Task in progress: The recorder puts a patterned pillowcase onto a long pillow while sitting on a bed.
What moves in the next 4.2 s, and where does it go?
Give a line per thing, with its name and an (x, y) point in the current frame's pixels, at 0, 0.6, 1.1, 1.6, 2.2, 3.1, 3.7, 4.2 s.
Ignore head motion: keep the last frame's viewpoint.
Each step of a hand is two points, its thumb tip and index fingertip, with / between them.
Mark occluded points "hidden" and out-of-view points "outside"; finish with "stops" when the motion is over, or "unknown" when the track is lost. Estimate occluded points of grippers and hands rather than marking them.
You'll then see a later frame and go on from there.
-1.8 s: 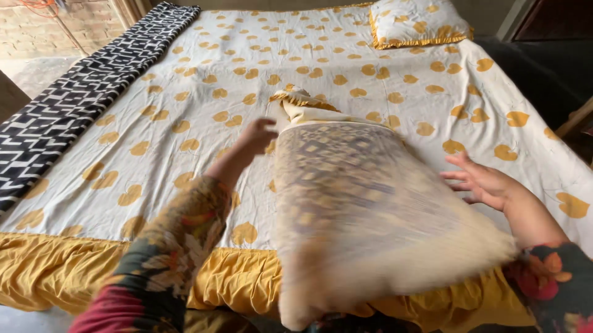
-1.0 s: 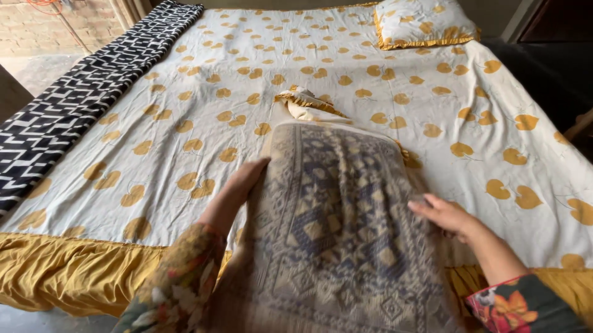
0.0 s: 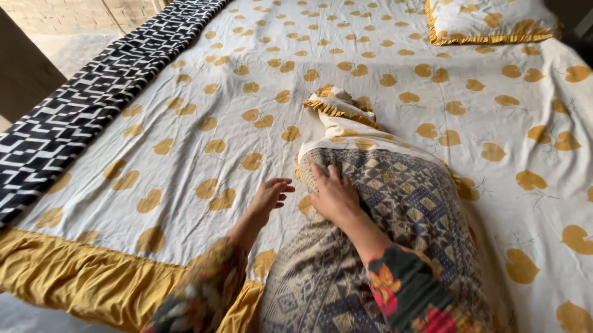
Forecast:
blue and beige geometric pillow: (380, 240) (390, 187) (397, 198) (395, 216) (395, 225) (367, 229) (372, 227) (373, 228)
white pillowcase with yellow leaves: (347, 125) (339, 116) (334, 116) (390, 125) (354, 120) (348, 121) (342, 125) (341, 126)
left hand: (285, 183)/(291, 181) (305, 136)/(308, 142) (294, 101)/(296, 99) (406, 195)/(412, 200) (295, 91)/(279, 78) (294, 170)/(299, 161) (299, 171)/(296, 159) (290, 160)/(292, 155)
right hand: (314, 196)/(316, 161) (337, 191)/(330, 148) (336, 194)/(329, 155) (323, 199)/(319, 174) (320, 206)/(319, 179) (298, 165)/(304, 140) (311, 170)/(308, 154) (306, 170)/(300, 159)

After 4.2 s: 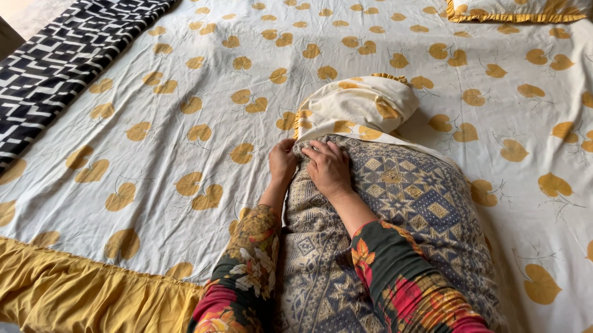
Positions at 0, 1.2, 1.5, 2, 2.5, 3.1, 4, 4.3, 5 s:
blue and beige geometric pillow: (382, 227) (383, 240) (375, 238) (380, 241) (378, 237) (377, 240) (383, 243) stops
white pillowcase with yellow leaves: (352, 111) (362, 114) (368, 109) (365, 108) (364, 104) (372, 107) stops
left hand: (292, 147)/(295, 141) (297, 156)/(295, 154) (313, 137)/(311, 127) (328, 131)/(318, 127) (322, 145)/(320, 143) (329, 148)/(323, 139) (351, 147)/(346, 139) (349, 145)/(349, 143) (352, 145)/(352, 142)
right hand: (311, 161)/(305, 149) (367, 139)/(365, 128) (429, 155)/(426, 139) (436, 155)/(433, 145) (436, 160)/(438, 153) (445, 162)/(448, 157) (442, 161)/(444, 158) (445, 160)/(446, 159) (446, 158)/(447, 155)

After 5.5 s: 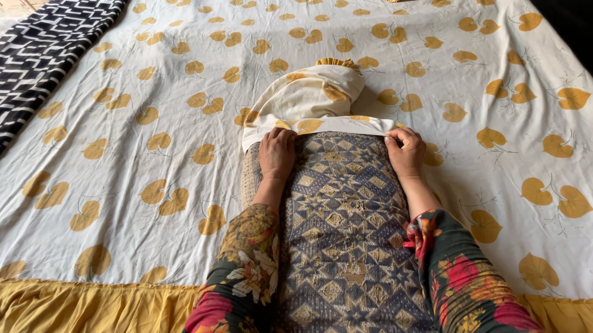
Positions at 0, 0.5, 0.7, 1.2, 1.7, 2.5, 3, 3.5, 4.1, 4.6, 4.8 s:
left hand: (293, 136)/(294, 135) (273, 141)/(274, 134) (264, 142)/(264, 140) (262, 152)/(263, 148) (245, 150)/(253, 158) (233, 160)/(228, 158) (279, 145)/(278, 141) (283, 143)/(283, 139) (284, 134)/(283, 131) (284, 137)/(285, 131) (285, 139)/(285, 133)
right hand: (387, 137)/(389, 134) (389, 138)/(385, 130) (385, 139)/(382, 136) (388, 142)/(386, 141) (412, 144)/(412, 142) (415, 146)/(416, 135) (374, 139)/(373, 133) (372, 135)/(374, 132) (371, 134)/(372, 132) (371, 137)/(373, 127) (372, 137)/(371, 132)

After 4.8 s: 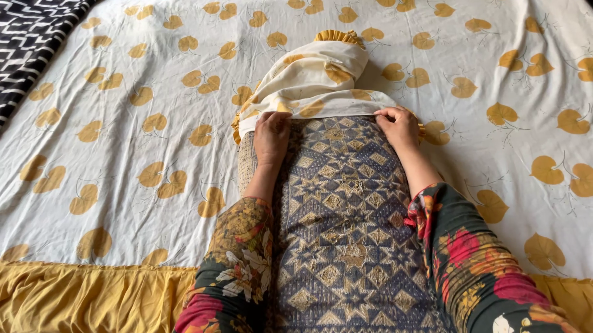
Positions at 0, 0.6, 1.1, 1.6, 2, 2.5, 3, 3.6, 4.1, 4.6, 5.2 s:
white pillowcase with yellow leaves: (315, 80) (310, 83) (309, 88) (309, 92) (310, 93) (314, 89) (313, 95) (310, 91) stops
left hand: (288, 121)/(288, 115) (289, 124)/(289, 119) (260, 131)/(258, 128) (253, 137)/(255, 136) (250, 137)/(250, 137) (239, 140)/(241, 146) (235, 155)/(234, 160) (324, 155)/(321, 138) (316, 159)/(314, 141) (304, 155)/(302, 141) (327, 180)/(313, 152)
right hand: (378, 119)/(377, 113) (385, 117)/(386, 114) (397, 124)/(392, 119) (398, 126)/(392, 123) (401, 130)/(397, 126) (423, 129)/(423, 125) (426, 137)/(429, 131) (343, 157)/(338, 138) (371, 176)/(380, 145) (342, 185)/(351, 153) (343, 188)/(341, 157)

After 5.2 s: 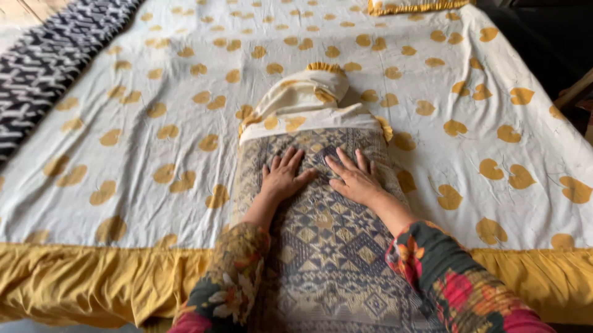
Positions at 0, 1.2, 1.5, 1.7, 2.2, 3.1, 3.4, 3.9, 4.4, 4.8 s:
blue and beige geometric pillow: (322, 217) (317, 223) (317, 218) (316, 213) (318, 202) stops
left hand: (316, 175)/(304, 153) (289, 190)/(277, 172) (282, 183)/(275, 171) (279, 146)/(279, 140) (296, 131)/(297, 124) (295, 133)/(292, 121) (297, 129)/(294, 127) (292, 128)/(293, 127) (290, 130)/(287, 120) (282, 132)/(281, 126)
right hand: (330, 184)/(328, 158) (292, 182)/(282, 171) (286, 172)/(287, 157) (293, 163)/(300, 144) (295, 163)/(297, 143) (340, 126)/(342, 118) (338, 130)/(338, 125) (337, 131)/(337, 128) (351, 127)/(349, 118) (362, 131)/(360, 123)

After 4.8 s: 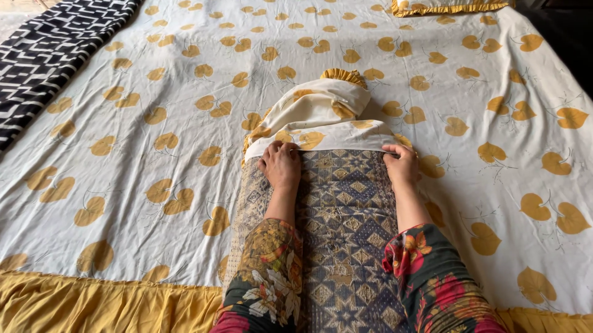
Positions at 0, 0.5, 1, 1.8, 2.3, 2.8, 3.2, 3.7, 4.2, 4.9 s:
blue and beige geometric pillow: (334, 238) (334, 238) (336, 241) (337, 242) (345, 246) stops
left hand: (295, 154)/(295, 147) (295, 150)/(295, 149) (281, 154)/(274, 145) (266, 160)/(261, 157) (238, 163)/(242, 169) (241, 178)/(237, 173) (236, 172)/(235, 166) (275, 163)/(276, 158) (280, 161)/(280, 156) (281, 161)/(277, 159)
right hand: (387, 157)/(385, 148) (387, 152)/(388, 149) (393, 157)/(392, 152) (397, 159)/(396, 156) (420, 162)/(421, 158) (424, 170)/(426, 166) (419, 163)/(422, 157) (394, 159)/(391, 153) (395, 159)/(391, 155) (394, 161)/(393, 159)

